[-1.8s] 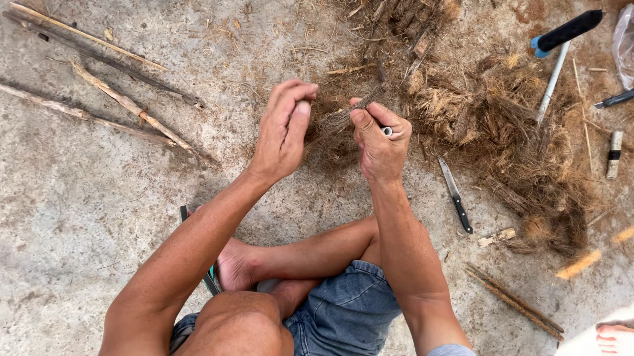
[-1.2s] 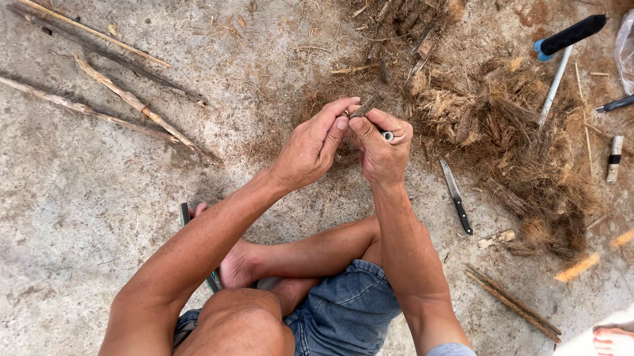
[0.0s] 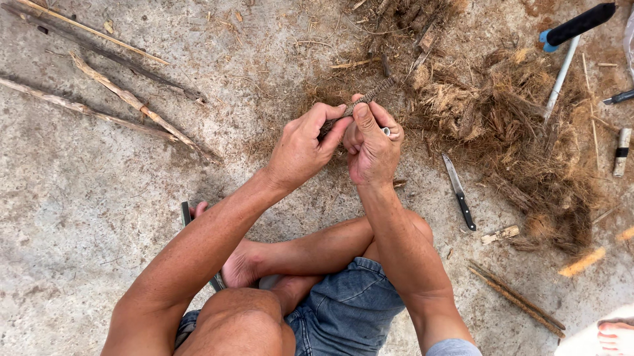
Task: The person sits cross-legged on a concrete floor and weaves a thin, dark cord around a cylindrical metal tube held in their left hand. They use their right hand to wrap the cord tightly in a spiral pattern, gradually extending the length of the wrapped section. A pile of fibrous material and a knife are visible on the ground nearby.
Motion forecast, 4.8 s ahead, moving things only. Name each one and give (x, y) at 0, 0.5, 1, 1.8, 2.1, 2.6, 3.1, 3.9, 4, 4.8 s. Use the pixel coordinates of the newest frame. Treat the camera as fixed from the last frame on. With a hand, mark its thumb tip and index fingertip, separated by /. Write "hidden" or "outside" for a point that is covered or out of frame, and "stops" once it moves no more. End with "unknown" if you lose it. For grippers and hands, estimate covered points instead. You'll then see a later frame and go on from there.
thin stick with cord-wrapped brown fiber bundle: (344, 113) (343, 112) (329, 112) (309, 98) (306, 131) (314, 162) (300, 108) (304, 167) (304, 170) (284, 104)
short metal tube: (385, 132) (383, 133) (377, 131) (335, 150) (347, 159) (376, 131) (335, 150) (377, 139) (378, 130) (315, 164)
left hand: (348, 124)/(340, 112) (345, 124)/(343, 105) (338, 117)/(339, 112) (320, 101)/(318, 101) (326, 132)/(317, 130) (336, 172)/(332, 166) (312, 109)/(313, 103) (322, 181)/(319, 172) (326, 188)/(323, 176) (292, 104)/(288, 112)
right hand: (364, 107)/(357, 97) (362, 109)/(353, 99) (371, 110)/(359, 112) (318, 140)/(335, 147) (333, 139)/(344, 151) (356, 149)/(374, 144) (311, 144)/(328, 153) (348, 147)/(369, 149) (349, 143)/(372, 141) (298, 155)/(315, 159)

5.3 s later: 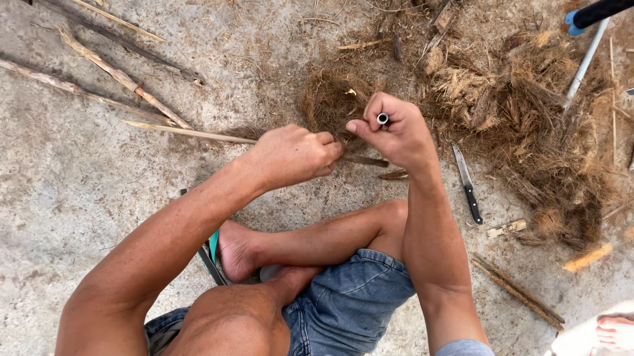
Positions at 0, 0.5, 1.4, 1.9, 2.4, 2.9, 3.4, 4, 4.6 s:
thin stick with cord-wrapped brown fiber bundle: (309, 150) (295, 81) (318, 152) (301, 84) (302, 107) (318, 150) (309, 101) (299, 93) (303, 147)
short metal tube: (382, 120) (347, 122) (384, 115) (352, 125) (330, 155) (380, 121) (354, 112) (330, 148) (359, 126)
left hand: (328, 168)/(328, 154) (310, 83)/(307, 83) (333, 159)/(329, 155) (311, 89)/(306, 79) (316, 111)/(309, 107) (331, 158)/(328, 155) (315, 100)/(313, 101) (311, 95)/(300, 94) (317, 160)/(313, 151)
right hand: (351, 126)/(376, 130) (316, 126)/(340, 132) (355, 128)/(379, 127) (322, 130)/(344, 136) (323, 146)/(331, 146) (354, 139)/(379, 134) (333, 117)/(350, 122) (314, 134)/(328, 143) (337, 134)/(353, 133)

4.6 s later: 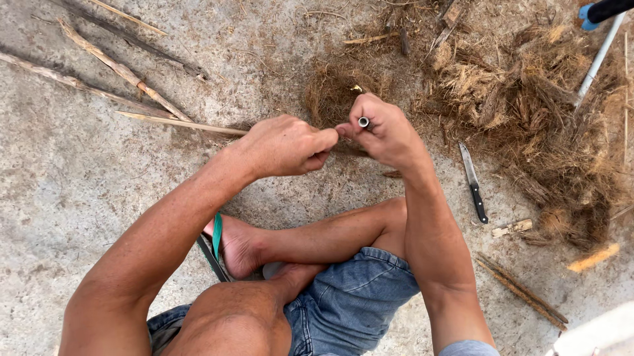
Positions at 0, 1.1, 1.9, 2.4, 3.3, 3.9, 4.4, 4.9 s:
thin stick with cord-wrapped brown fiber bundle: (307, 143) (343, 98) (348, 100) (349, 94) (376, 79) (380, 78) (396, 78) (382, 94)
short metal tube: (364, 123) (393, 109) (396, 114) (397, 113) (417, 109) (430, 110) (444, 109) (422, 117)
left hand: (321, 157)/(316, 147) (349, 107)/(334, 102) (333, 110)/(348, 96) (332, 113)/(330, 93) (328, 103)/(356, 84) (323, 97)/(344, 74) (324, 131)/(345, 87) (376, 105)/(396, 81)
right hand: (341, 130)/(357, 130) (361, 94)/(355, 84) (364, 99)/(360, 88) (367, 93)/(364, 81) (394, 80)/(389, 69) (408, 79)/(404, 66) (419, 78)/(417, 67) (391, 98)/(387, 86)

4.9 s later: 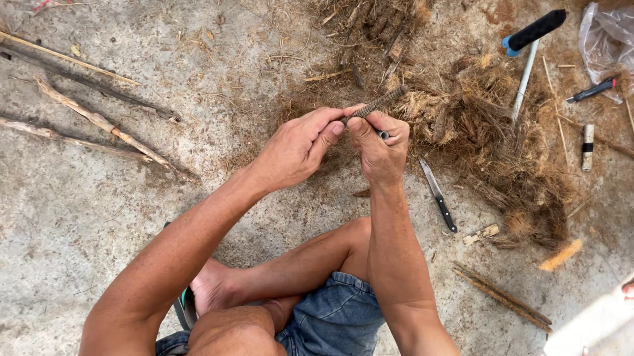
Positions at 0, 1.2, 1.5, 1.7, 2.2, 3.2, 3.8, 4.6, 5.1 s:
thin stick with cord-wrapped brown fiber bundle: (347, 119) (335, 118) (325, 116) (309, 109) (300, 105) (292, 153) (293, 124) (276, 130) (293, 170)
short metal tube: (383, 135) (376, 133) (371, 131) (366, 129) (366, 135) (342, 149) (322, 128) (312, 159) (340, 141)
left hand: (341, 127)/(356, 106) (339, 128)/(338, 118) (330, 125)/(324, 128) (319, 113)/(317, 117) (313, 110)/(306, 103) (309, 158)/(303, 151) (303, 129)/(301, 122) (285, 134)/(279, 139) (308, 183)/(301, 178)
right hand: (355, 121)/(351, 112) (352, 113)/(343, 108) (346, 112)/(337, 101) (347, 114)/(339, 105) (356, 118)/(345, 103) (324, 139)/(335, 151) (320, 127)/(335, 138) (305, 150)/(310, 154) (322, 159)/(343, 151)

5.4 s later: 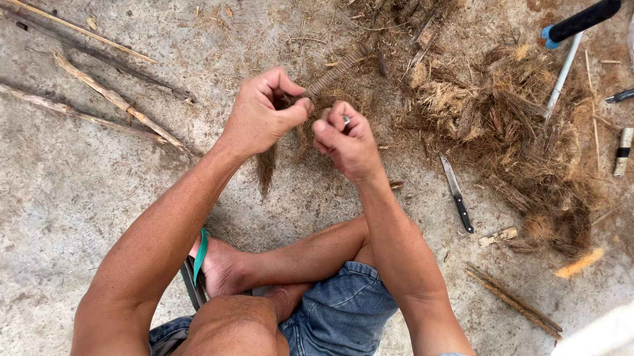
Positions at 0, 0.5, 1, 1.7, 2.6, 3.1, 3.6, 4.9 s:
thin stick with cord-wrapped brown fiber bundle: (299, 99) (288, 137) (302, 146) (295, 104) (303, 162) (292, 99) (303, 106) (334, 112)
short metal tube: (346, 121) (314, 152) (343, 127) (318, 138) (348, 132) (338, 122) (337, 150) (377, 120)
left hand: (306, 103)/(299, 103) (297, 139)/(293, 143) (306, 154)/(303, 151) (302, 107)/(293, 109) (311, 172)/(305, 167) (299, 103)/(292, 99) (314, 107)/(305, 107) (312, 112)/(321, 110)
right hand: (320, 123)/(340, 129) (313, 151)/(314, 151) (323, 138)/(342, 138) (294, 137)/(308, 145) (330, 151)/(346, 145) (321, 120)/(332, 130) (318, 121)/(331, 144) (350, 108)/(346, 105)

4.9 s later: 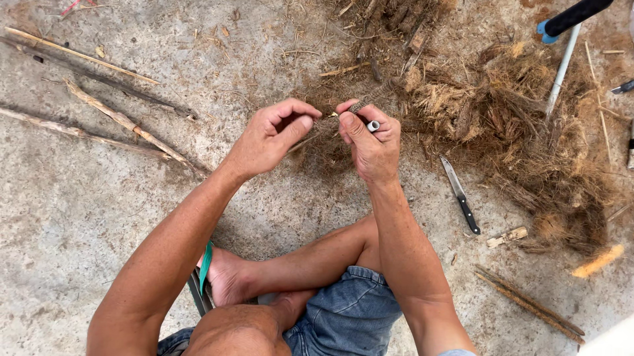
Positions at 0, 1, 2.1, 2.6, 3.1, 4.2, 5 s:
thin stick with cord-wrapped brown fiber bundle: (331, 122) (341, 117) (360, 121) (314, 172) (308, 153) (315, 137) (309, 139)
short metal tube: (373, 127) (388, 119) (394, 123) (354, 166) (352, 150) (351, 137) (346, 138)
left hand: (309, 123)/(318, 120) (288, 144)/(303, 111) (265, 233)/(261, 213) (241, 205)/(233, 186) (294, 142)/(301, 146) (310, 146)/(317, 148) (308, 148)/(303, 154)
right hand: (346, 117)/(343, 114) (365, 104)/(358, 101) (364, 111)/(361, 105) (314, 164)/(309, 154) (319, 153)/(312, 140) (327, 130)/(322, 121) (319, 134)/(319, 122)

